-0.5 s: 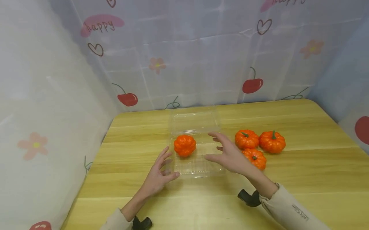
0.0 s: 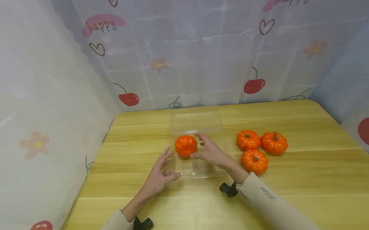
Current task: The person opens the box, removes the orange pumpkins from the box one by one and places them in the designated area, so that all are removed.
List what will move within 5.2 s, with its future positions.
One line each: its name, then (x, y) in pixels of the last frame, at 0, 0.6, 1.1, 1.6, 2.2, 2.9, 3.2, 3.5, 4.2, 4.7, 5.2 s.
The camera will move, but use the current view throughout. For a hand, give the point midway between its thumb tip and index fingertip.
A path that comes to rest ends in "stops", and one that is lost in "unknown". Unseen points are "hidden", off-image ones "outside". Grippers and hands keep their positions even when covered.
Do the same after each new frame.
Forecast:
small orange pumpkin: (186, 146) (183, 149) (184, 150) (184, 150) (189, 148) (196, 148) (198, 149) (201, 150) (206, 151) (211, 153) (222, 152)
right hand: (192, 145) (191, 147) (187, 148) (188, 148) (192, 147) (199, 148) (202, 150) (203, 150) (210, 148) (214, 150) (224, 151)

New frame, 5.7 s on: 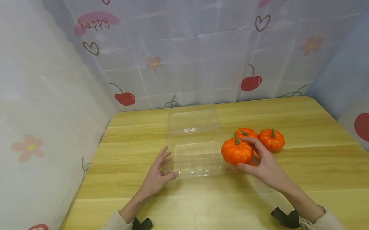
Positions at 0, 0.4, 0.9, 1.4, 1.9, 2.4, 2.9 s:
small orange pumpkin: (237, 151) (256, 151) (273, 154) (281, 157) (280, 161) stops
right hand: (240, 151) (258, 151) (277, 153) (285, 158) (282, 161) stops

